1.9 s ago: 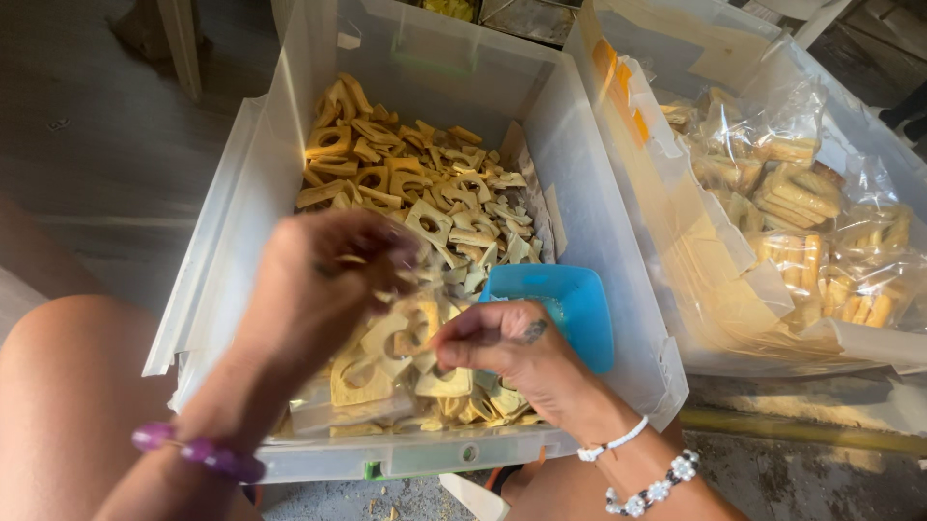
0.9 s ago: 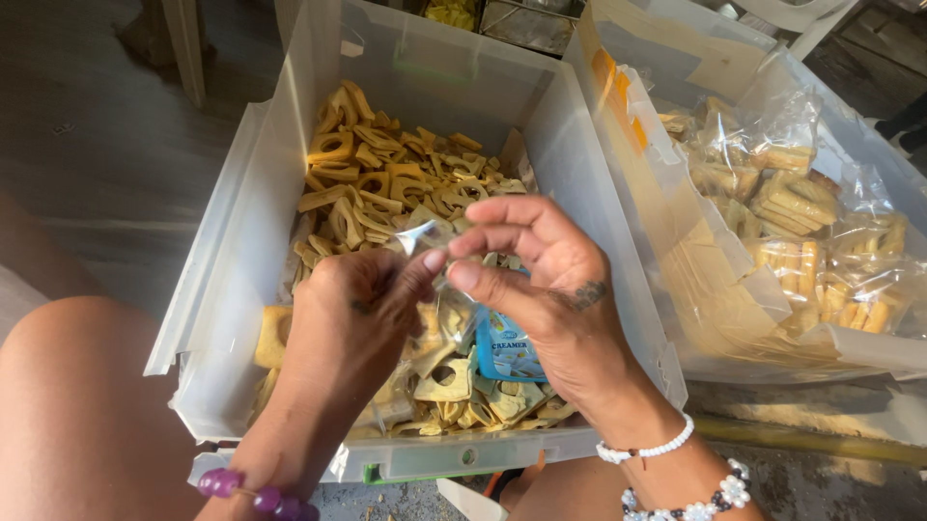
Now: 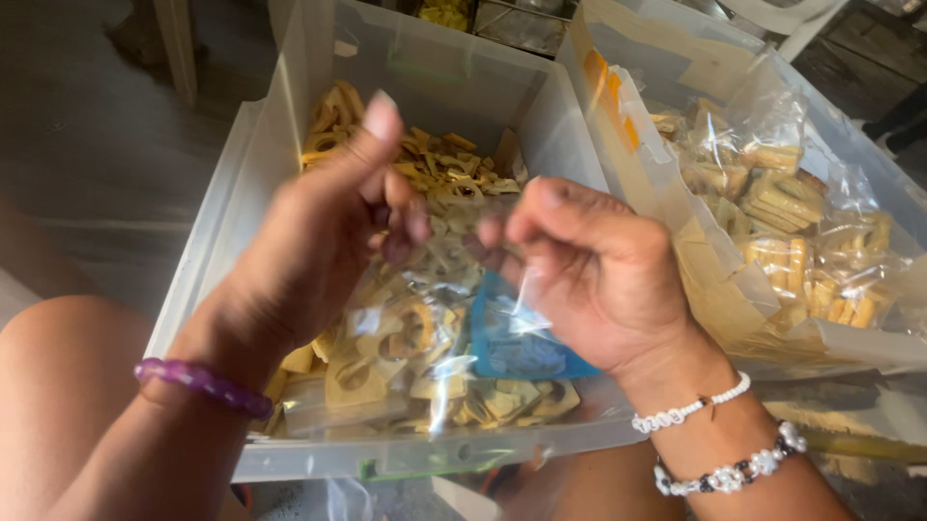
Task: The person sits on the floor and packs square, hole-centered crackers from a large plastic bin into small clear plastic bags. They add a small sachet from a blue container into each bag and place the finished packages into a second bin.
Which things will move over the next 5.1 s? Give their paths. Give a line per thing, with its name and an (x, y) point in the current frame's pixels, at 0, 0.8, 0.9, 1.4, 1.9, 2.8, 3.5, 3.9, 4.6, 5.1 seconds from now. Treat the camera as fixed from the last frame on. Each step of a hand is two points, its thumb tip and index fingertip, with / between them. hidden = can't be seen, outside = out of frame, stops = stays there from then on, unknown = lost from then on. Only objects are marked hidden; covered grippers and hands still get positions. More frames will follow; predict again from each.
small clear plastic bag: (427, 340) (476, 262) (463, 250) (366, 311) (358, 325) (444, 284) (423, 280) (354, 306) (347, 330) (326, 335)
stack of square holed crackers: hidden hidden hidden hidden hidden hidden hidden hidden (449, 225) (467, 207)
left hand: (366, 107)/(410, 234) (421, 198)/(422, 192) (402, 191)/(399, 191) (406, 144)/(423, 127) (406, 131)/(469, 166) (431, 252)/(429, 259) (411, 252)/(422, 257) (332, 280)/(348, 277) (329, 291)/(341, 294) (311, 304)/(325, 305)
right hand: (538, 200)/(517, 232) (520, 222)/(524, 208) (520, 216)/(520, 194) (528, 199)/(479, 239) (602, 179)/(537, 204) (477, 369)/(431, 331) (449, 378)/(401, 312) (451, 387)/(415, 336) (440, 248)/(452, 225) (449, 236)/(455, 202)

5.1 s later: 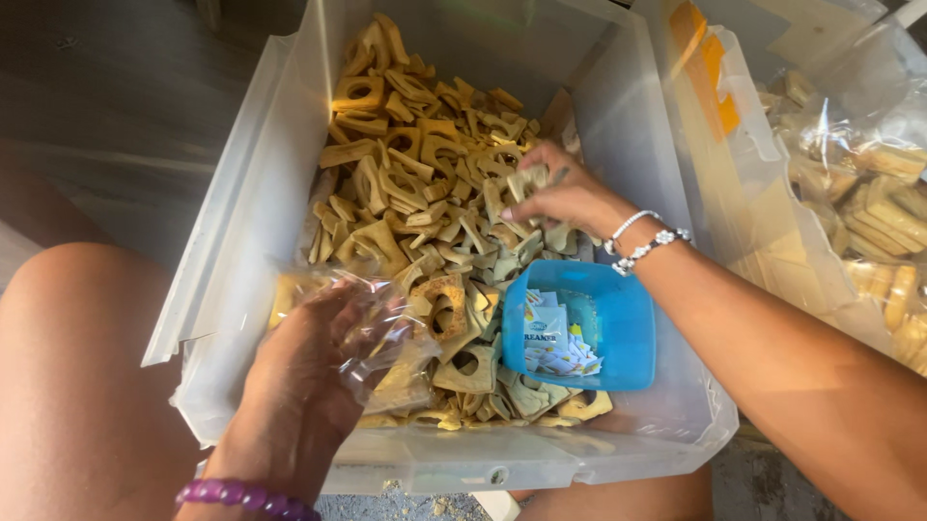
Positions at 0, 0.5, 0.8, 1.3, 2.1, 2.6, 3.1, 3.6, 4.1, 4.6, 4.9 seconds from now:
small clear plastic bag: (359, 321) (330, 313) (331, 299) (308, 323) (326, 326) (332, 251) (348, 143) (292, 126) (360, 116) (477, 122) (425, 210)
stack of square holed crackers: (524, 185) (452, 270) (427, 216) (411, 272) (403, 282) (433, 224) (488, 231) (464, 211) (426, 179) (464, 115) (364, 200)
left hand: (346, 284)/(360, 286) (322, 281)/(339, 280) (315, 266)/(331, 267) (296, 288)/(314, 283) (296, 285)/(318, 287) (261, 229)/(301, 229) (300, 107)/(359, 89) (226, 92)/(294, 76) (431, 110)/(389, 90) (434, 189)/(464, 178) (287, 65)/(418, 135)
right hand: (500, 217)/(510, 178) (467, 273)/(472, 251) (438, 217)/(414, 194) (442, 269)/(411, 247) (402, 273)/(390, 252) (444, 238)/(437, 216) (545, 230)/(524, 226) (530, 242)/(509, 225) (505, 215)/(484, 213) (511, 193)/(518, 141) (425, 262)/(428, 200)

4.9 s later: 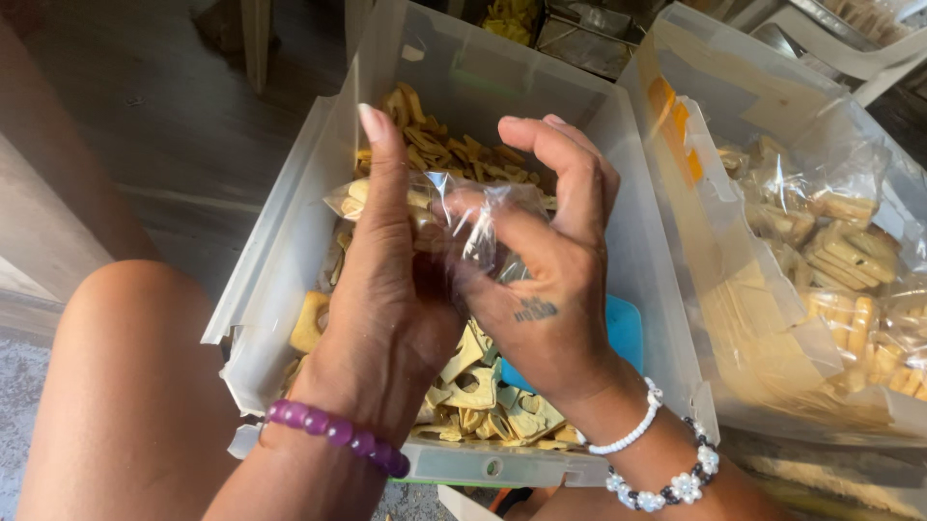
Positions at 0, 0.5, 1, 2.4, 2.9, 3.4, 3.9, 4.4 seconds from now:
small clear plastic bag: (442, 214) (406, 201) (446, 138) (492, 143) (486, 137) (468, 152) (461, 130) (482, 129)
stack of square holed crackers: (398, 207) (375, 184) (410, 129) (468, 149) (469, 153) (454, 153) (431, 152) (453, 144)
left hand: (357, 114)/(435, 165) (332, 66)/(388, 114) (315, 33)/(393, 86) (404, 108)/(459, 154) (385, 121)/(454, 167) (401, 114)/(456, 140) (326, 131)/(421, 148) (359, 114)/(454, 121)
right hand: (441, 252)/(446, 204) (450, 235)/(430, 193) (460, 145)/(477, 86) (539, 208)/(520, 154) (548, 197)/(530, 166) (455, 224)/(453, 202) (576, 83)/(566, 46) (565, 110)/(568, 85)

